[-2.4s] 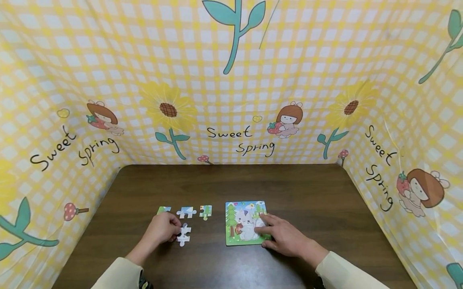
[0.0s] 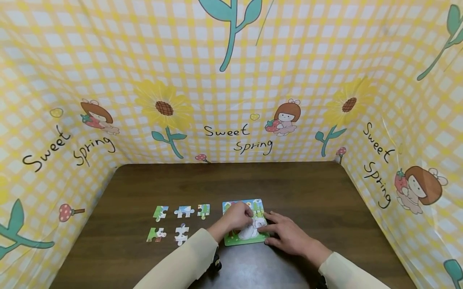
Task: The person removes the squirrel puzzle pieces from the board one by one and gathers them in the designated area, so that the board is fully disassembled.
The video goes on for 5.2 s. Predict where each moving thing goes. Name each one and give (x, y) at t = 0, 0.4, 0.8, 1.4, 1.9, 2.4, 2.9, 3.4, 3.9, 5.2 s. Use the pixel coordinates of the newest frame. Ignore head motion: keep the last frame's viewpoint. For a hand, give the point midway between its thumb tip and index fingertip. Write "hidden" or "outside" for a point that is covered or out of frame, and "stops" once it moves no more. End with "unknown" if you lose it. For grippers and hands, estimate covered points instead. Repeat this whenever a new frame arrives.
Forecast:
white and green tail-tip puzzle piece: (258, 222) (259, 222) (258, 221) (237, 219) (205, 232) (202, 232) (203, 233) (198, 234) stops
left hand: (241, 218) (245, 220) (245, 216) (226, 214) (197, 225) (193, 227) (194, 225) (205, 219) (221, 222) (227, 228)
right hand: (254, 234) (253, 234) (254, 234) (252, 235) (252, 236) (253, 235) (252, 235) (252, 235) (238, 238) (239, 237)

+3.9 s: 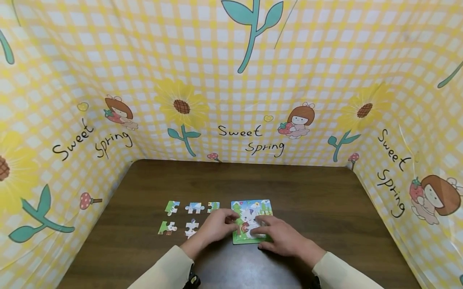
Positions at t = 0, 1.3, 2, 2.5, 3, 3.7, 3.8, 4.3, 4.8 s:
green corner puzzle piece with brown log: (241, 234) (243, 233) (244, 231) (244, 226) (227, 219) (167, 229) (163, 234) (161, 247) (160, 249)
left hand: (231, 220) (236, 226) (235, 223) (236, 219) (218, 212) (161, 222) (156, 226) (155, 241) (154, 242)

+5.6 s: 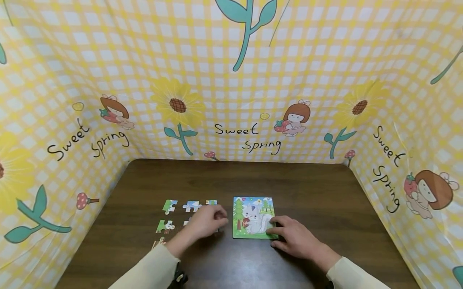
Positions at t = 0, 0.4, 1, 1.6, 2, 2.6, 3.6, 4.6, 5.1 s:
white squirrel-body puzzle piece with grass edge: (254, 230) (254, 230) (257, 232) (259, 231) (258, 231) (258, 230) (240, 227) (186, 247) (186, 247)
left hand: (219, 217) (242, 221) (245, 222) (242, 227) (243, 229) (244, 226) (229, 218) (176, 240) (175, 240)

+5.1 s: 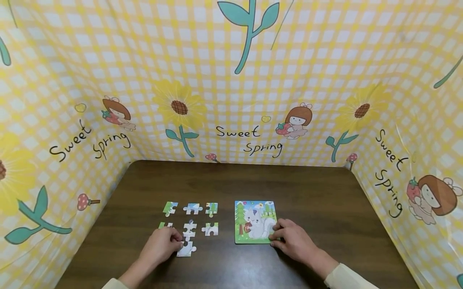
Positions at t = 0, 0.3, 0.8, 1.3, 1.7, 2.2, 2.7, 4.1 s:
green corner puzzle piece with white tail: (267, 235) (267, 235) (267, 235) (267, 235) (270, 235) (270, 234) (270, 234) (225, 232)
left hand: (175, 242) (181, 234) (235, 218) (256, 224) (258, 227) (258, 229) (259, 230) (216, 227)
right hand: (262, 240) (262, 239) (264, 237) (265, 229) stops

